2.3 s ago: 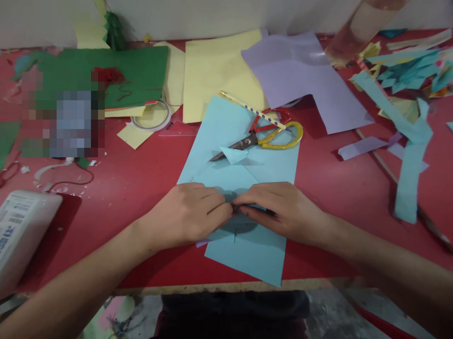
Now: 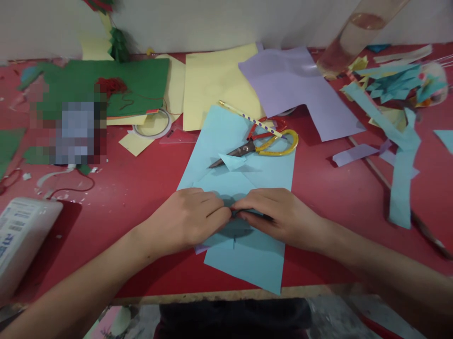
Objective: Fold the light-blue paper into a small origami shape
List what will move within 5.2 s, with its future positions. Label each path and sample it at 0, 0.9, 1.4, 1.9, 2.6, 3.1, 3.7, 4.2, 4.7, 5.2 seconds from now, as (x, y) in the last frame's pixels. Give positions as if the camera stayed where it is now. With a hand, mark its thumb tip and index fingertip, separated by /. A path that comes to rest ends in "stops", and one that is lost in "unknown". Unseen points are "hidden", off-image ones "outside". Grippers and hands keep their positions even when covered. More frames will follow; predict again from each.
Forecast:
small folded light-blue paper: (237, 215) (236, 213) (235, 203) (234, 199) (235, 196) (236, 207) (236, 204) (236, 205) (234, 207) (234, 211)
left hand: (226, 214)/(217, 221) (224, 213)/(215, 220) (224, 200)/(219, 202) (223, 194)/(226, 189) (223, 193)/(235, 183) (228, 203)/(240, 196) (221, 195)/(234, 188) (222, 194)/(234, 189) (222, 194)/(233, 189) (229, 201)/(240, 187)
right hand: (242, 213)/(232, 212) (243, 211)/(231, 209) (246, 200)/(241, 198) (247, 193)/(248, 197) (249, 190)/(240, 182) (246, 198)/(234, 190) (246, 196)/(233, 189) (246, 197)/(234, 191) (243, 201)/(235, 200) (243, 205)/(238, 207)

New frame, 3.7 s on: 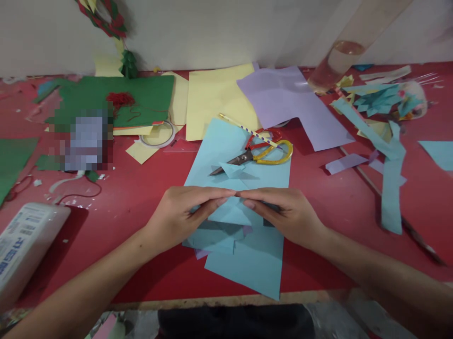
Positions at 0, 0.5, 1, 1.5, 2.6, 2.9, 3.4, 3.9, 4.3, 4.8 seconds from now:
left hand: (222, 201)/(234, 194) (222, 200)/(233, 195) (222, 200)/(233, 196) (229, 207)/(239, 194) (237, 223)/(234, 225) (241, 231)/(230, 227) (236, 220)/(216, 230) (234, 220)/(213, 233) (236, 227)/(221, 233) (234, 224)/(215, 234)
right hand: (245, 203)/(233, 196) (244, 203)/(233, 198) (242, 207)/(235, 206) (242, 211)/(238, 212) (244, 227)/(238, 226) (245, 229)/(235, 225) (246, 224)/(238, 224) stops

